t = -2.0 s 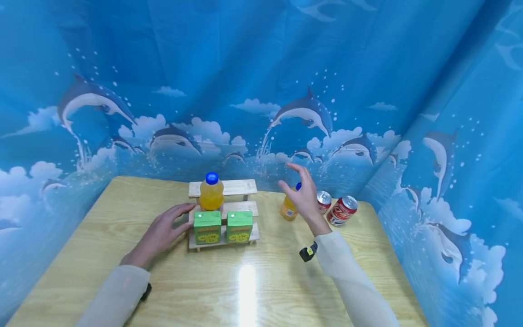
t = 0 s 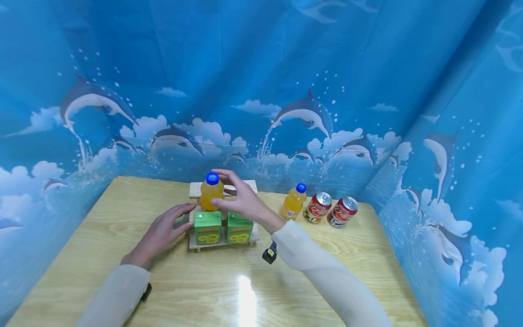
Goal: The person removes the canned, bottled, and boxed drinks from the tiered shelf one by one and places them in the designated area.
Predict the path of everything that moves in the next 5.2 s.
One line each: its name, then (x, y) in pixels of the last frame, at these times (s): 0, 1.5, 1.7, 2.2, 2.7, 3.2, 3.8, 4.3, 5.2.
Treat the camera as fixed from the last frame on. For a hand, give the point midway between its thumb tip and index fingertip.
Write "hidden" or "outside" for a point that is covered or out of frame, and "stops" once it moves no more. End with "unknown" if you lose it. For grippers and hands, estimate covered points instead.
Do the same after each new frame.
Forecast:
orange drink bottle with blue cap: (212, 193) (212, 193) (214, 189) (227, 181) (250, 172) (275, 172) (315, 178) (335, 189) (358, 209)
right hand: (211, 185) (209, 188) (211, 185) (226, 173) (250, 164) (277, 162) (319, 169) (340, 177) (365, 198)

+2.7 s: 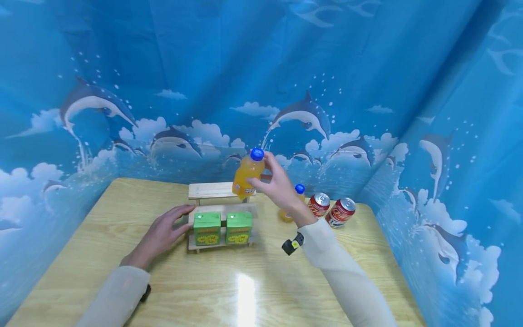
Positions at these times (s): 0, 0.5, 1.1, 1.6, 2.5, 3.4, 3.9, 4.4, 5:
orange drink bottle with blue cap: (248, 174) (274, 173) (313, 178) (334, 190) (355, 210) (361, 227) (361, 231) stops
right hand: (249, 165) (276, 163) (317, 169) (338, 178) (363, 199) (367, 219) (370, 224) (369, 225) (374, 210)

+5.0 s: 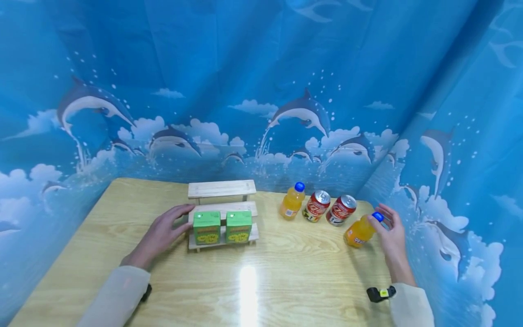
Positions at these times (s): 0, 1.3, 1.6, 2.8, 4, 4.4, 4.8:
right hand: (375, 207) (343, 195) (332, 196) (276, 205) (242, 220) stops

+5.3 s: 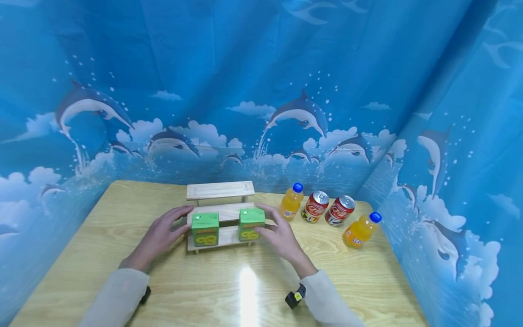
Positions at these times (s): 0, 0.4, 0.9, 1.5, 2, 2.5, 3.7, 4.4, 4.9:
green juice box: (252, 224) (267, 223) (283, 221) (301, 222) (316, 223) (325, 226) (329, 229) stops
right hand: (256, 217) (272, 215) (288, 215) (306, 215) (323, 215) (332, 219) (336, 223) (333, 217) (332, 212)

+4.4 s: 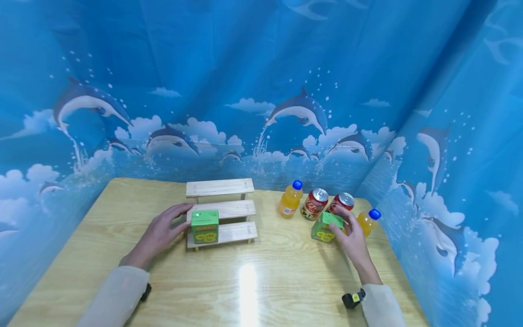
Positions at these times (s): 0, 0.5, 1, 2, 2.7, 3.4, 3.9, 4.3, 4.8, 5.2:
right hand: (333, 214) (331, 209) (317, 207) (281, 210) (258, 211) (235, 217) (222, 221) (215, 224) (209, 221) (206, 220)

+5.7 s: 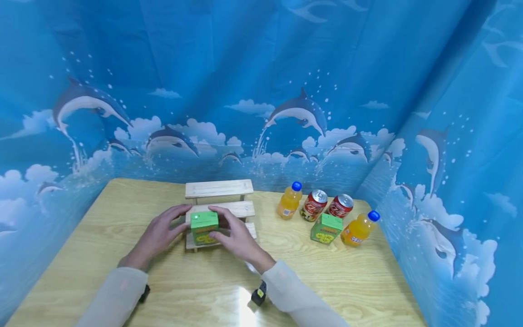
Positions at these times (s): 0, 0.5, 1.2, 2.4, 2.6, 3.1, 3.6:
green juice box: (205, 228) (218, 226) (247, 223) (286, 223) (288, 224) (292, 225) hidden
right hand: (207, 221) (220, 219) (251, 215) (290, 217) (293, 218) (298, 219) unknown

